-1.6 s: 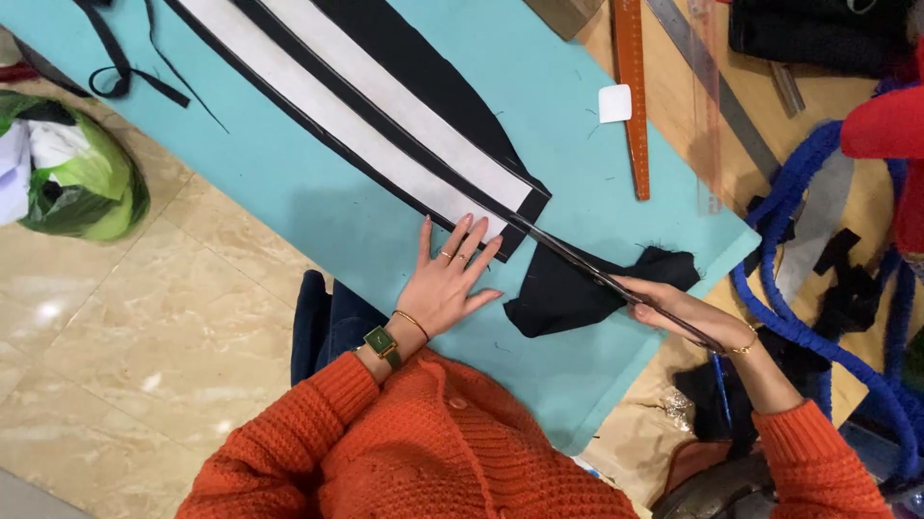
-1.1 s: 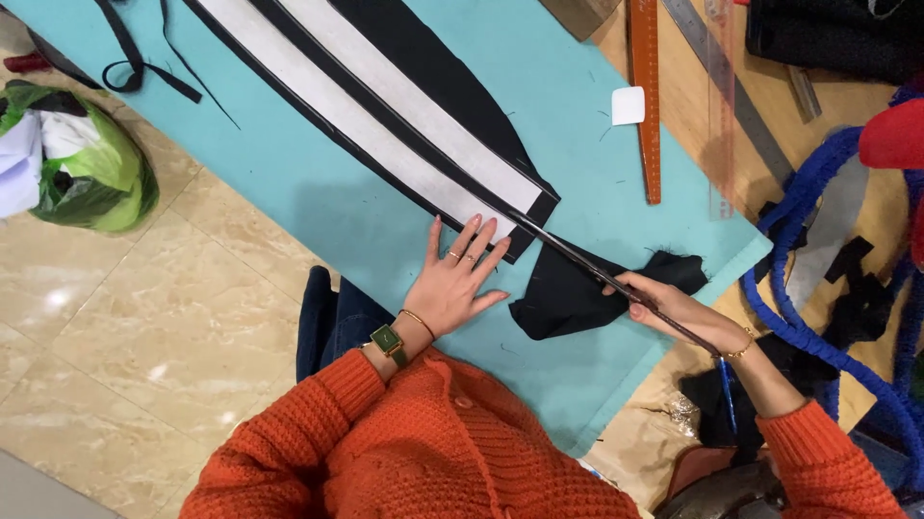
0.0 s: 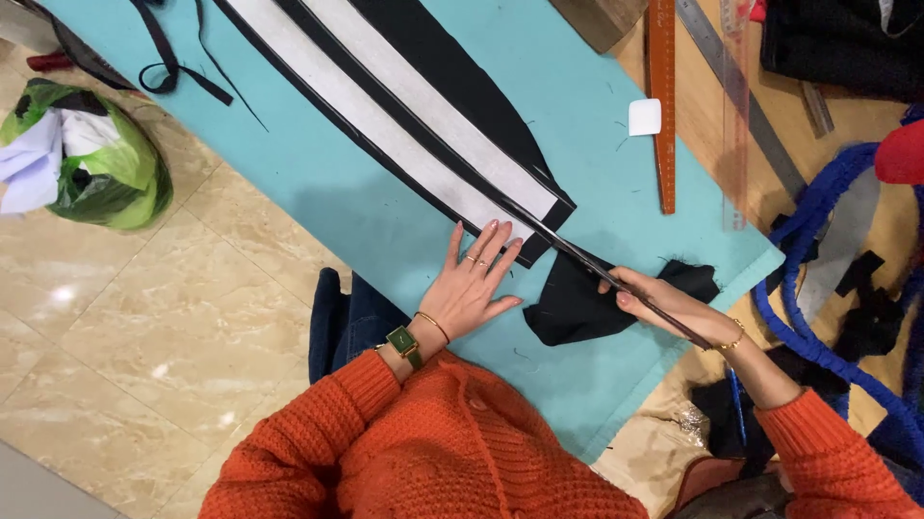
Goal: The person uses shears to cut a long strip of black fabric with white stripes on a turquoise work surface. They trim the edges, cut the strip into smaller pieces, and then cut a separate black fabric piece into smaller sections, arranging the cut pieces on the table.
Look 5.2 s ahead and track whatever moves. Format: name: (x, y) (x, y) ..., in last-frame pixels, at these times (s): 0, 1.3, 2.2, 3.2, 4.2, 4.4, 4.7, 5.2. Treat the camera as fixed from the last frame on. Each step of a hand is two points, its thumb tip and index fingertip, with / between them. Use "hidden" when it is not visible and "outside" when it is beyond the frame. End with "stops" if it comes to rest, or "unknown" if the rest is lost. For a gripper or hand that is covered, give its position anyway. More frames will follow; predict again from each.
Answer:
large tailor's shears: (606, 275) (566, 246) (535, 223) (485, 192) (433, 149) (419, 138) (417, 137) (402, 128)
left hand: (524, 299)/(524, 240) (522, 301)/(521, 240) (521, 301)/(517, 237) (514, 300)/(511, 237) (505, 304)/(509, 242) (502, 304)/(508, 239) (496, 303)/(505, 244) (289, 53)/outside
right hand: (612, 288)/(600, 298) (573, 265)/(584, 284) (545, 242)/(555, 259) (492, 202)/(510, 230) (432, 161)/(456, 195) (417, 148)/(444, 185) (417, 147)/(439, 187) (400, 135)/(423, 170)

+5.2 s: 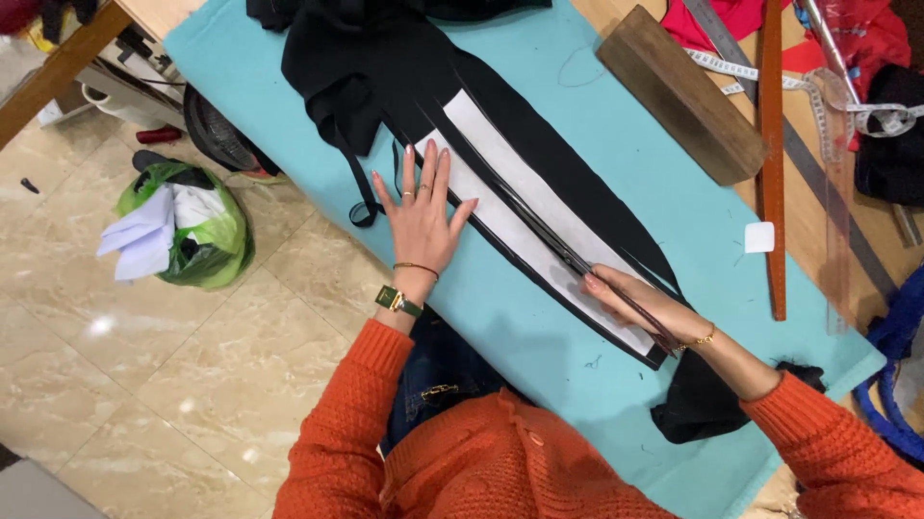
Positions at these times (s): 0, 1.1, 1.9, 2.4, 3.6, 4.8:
large tailor's shears: (577, 265) (542, 230) (515, 208) (501, 189) (535, 259) (400, 275)
large black cloth with thin tail: (361, 36) (361, 36) (361, 36) (361, 36) (361, 36) outside
left hand: (477, 198)/(448, 151) (471, 193)/(444, 145) (474, 193)/(439, 141) (474, 195)/(433, 142) (460, 200)/(432, 155) (340, 153)/(351, 132)
right hand: (582, 274)/(593, 299) (540, 239)/(548, 266) (512, 211)/(524, 244) (494, 194)/(510, 223) (547, 285)/(533, 301) (422, 298)/(392, 272)

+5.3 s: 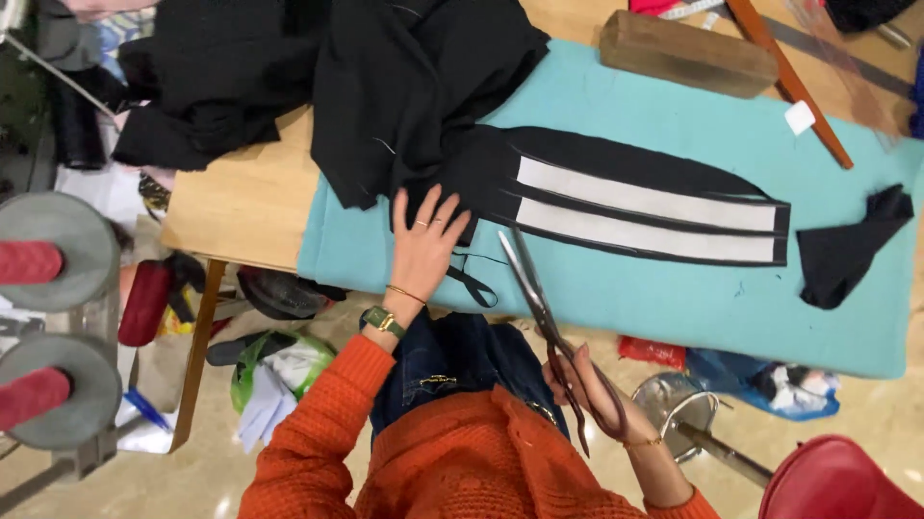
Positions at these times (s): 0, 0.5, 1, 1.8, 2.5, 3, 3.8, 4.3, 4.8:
large tailor's shears: (550, 329) (510, 306) (484, 272) (489, 251) (495, 217) (513, 226) (638, 212) (653, 206) (654, 201)
left hand: (454, 226)/(469, 214) (438, 225)/(449, 227) (433, 225)/(447, 227) (413, 217)/(430, 217) (411, 220)/(428, 218) (404, 218)/(422, 214) (475, 196)/(478, 176) (511, 205)/(496, 191) (515, 212)/(511, 206)
right hand: (581, 338)/(534, 369) (536, 317)/(494, 307) (497, 288)/(463, 314) (496, 262)/(469, 268) (496, 233)/(477, 252) (531, 242)/(490, 256) (651, 228)/(613, 244) (672, 215)/(637, 233) (672, 214)/(637, 230)

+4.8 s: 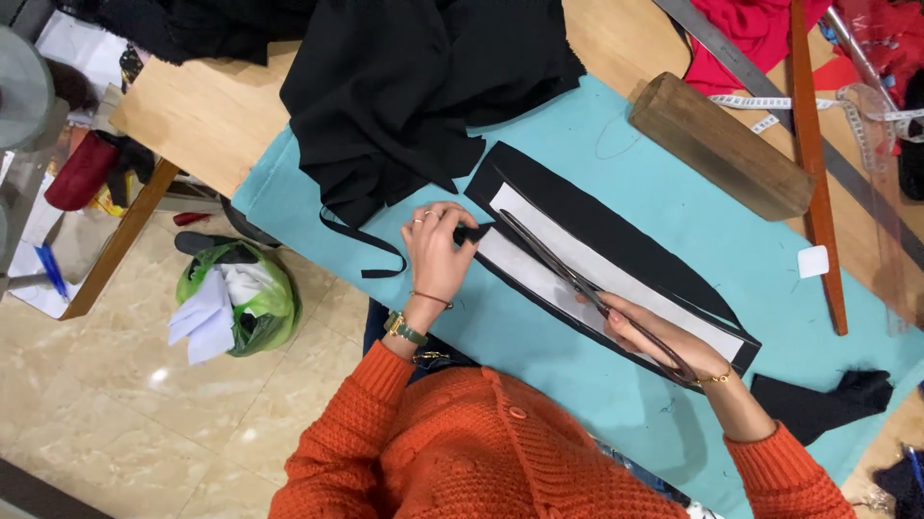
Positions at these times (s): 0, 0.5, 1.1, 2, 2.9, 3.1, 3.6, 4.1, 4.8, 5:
large tailor's shears: (589, 291) (640, 268) (675, 283) (686, 211) stops
black fabric band with white stripe: (585, 311) (595, 313) (595, 313) (593, 311) (600, 323) (608, 327) (591, 341) (576, 321) (602, 280) (600, 278)
long tapered black fabric offcut: (621, 238) (622, 234) (626, 171) (621, 150) stops
left hand: (474, 236)/(470, 228) (515, 180)/(525, 153) (590, 56)/(585, 55) (477, 232)/(461, 194) (491, 306)/(496, 303) (475, 310)/(483, 307) (465, 264)/(465, 262) (447, 229)/(452, 217) (494, 182)/(498, 163) (485, 182)/(484, 155)
right hand: (607, 311)/(579, 308) (656, 283)/(624, 265) (669, 304)/(671, 267) (731, 285)/(762, 262) (699, 376)/(712, 389) (710, 383)/(720, 389) (726, 409)/(737, 414) (710, 392)/(720, 395) (722, 350)/(734, 359) (722, 349)/(750, 356)

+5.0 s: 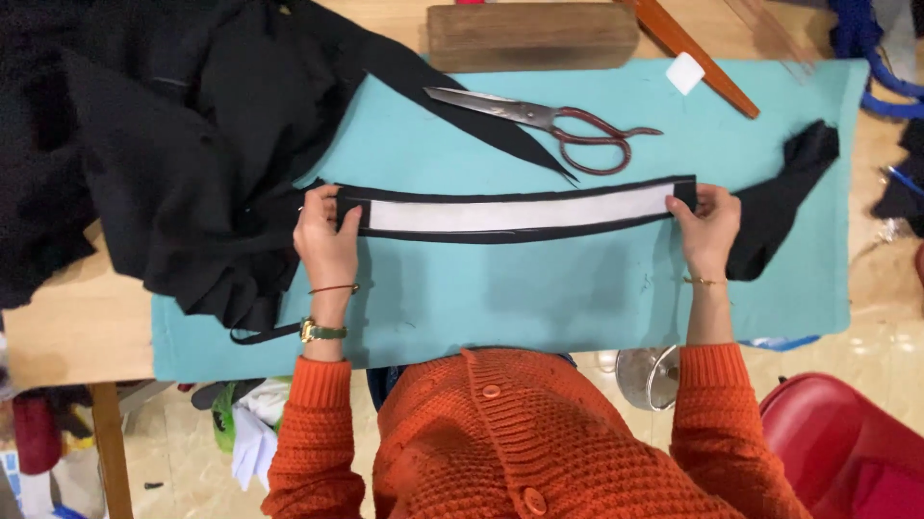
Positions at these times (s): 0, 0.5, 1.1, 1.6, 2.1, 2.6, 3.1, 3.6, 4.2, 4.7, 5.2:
large tailor's shears: (540, 117) (540, 117) (540, 117) (540, 117) (540, 117) (540, 117) (540, 117) (540, 117) (540, 117) (575, 114) (648, 166)
black fabric band with white stripe: (520, 216) (526, 214) (522, 229) (478, 228) (305, 346) (139, 305) (102, 329) stops
black fabric band with white stripe: (520, 203) (523, 205) (517, 220) (473, 227) (296, 353) (140, 304) (102, 329) stops
long tapered black fabric offcut: (448, 99) (448, 99) (448, 99) (448, 99) (448, 99) (448, 99) (448, 99) (448, 99) (448, 99) (436, 84) (517, 213)
large black cloth with thin tail: (205, 151) (205, 151) (205, 151) (205, 151) (205, 151) (205, 151) (205, 151) (226, 135) (235, 143) (220, 171) (220, 171)
left hand: (357, 212)/(335, 192) (369, 209)/(347, 197) (396, 219)/(399, 218) (417, 234)/(404, 223) (285, 364)/(268, 304) (94, 307)/(100, 316) (217, 295)/(126, 297) (331, 311)/(322, 312) (536, 186)/(532, 158) (539, 148)/(542, 149) (571, 318)/(563, 303)
right hand: (669, 201)/(695, 191) (672, 196)/(688, 208) (533, 213)/(539, 193) (519, 229)/(553, 202) (313, 340)/(301, 330) (267, 306)/(243, 275) (544, 264)/(557, 237) (722, 253)/(765, 231) (652, 163)/(659, 123) (618, 158)/(619, 115) (667, 209)/(691, 175)

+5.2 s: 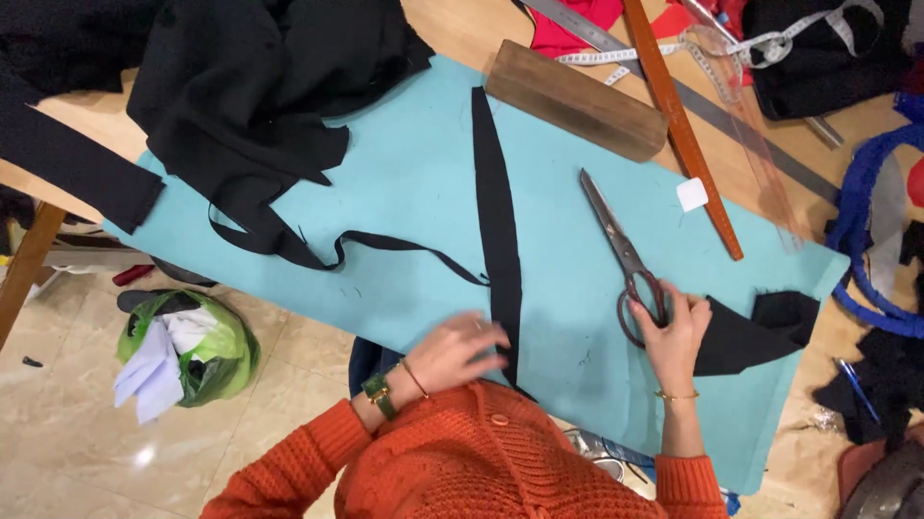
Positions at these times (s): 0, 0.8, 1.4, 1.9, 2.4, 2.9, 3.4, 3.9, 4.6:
long tapered black fabric offcut: (500, 238) (486, 241) (549, 227) (534, 220) (502, 217) (496, 225) (500, 225) (507, 227) (510, 228)
left hand: (505, 354)/(505, 339) (459, 249)/(432, 197) (473, 228)/(474, 226) (440, 211)/(443, 204) (426, 207)/(427, 204) (419, 212)/(415, 219) (429, 228)/(424, 214) (452, 256)/(446, 217) (540, 278)/(541, 234)
right hand: (631, 303)/(663, 282) (495, 170)/(499, 166) (653, 207)/(666, 198) (629, 218)/(648, 212) (566, 222)/(571, 197) (577, 239)/(566, 234) (575, 256)/(574, 239) (573, 261)/(577, 244) (627, 286)/(647, 266)

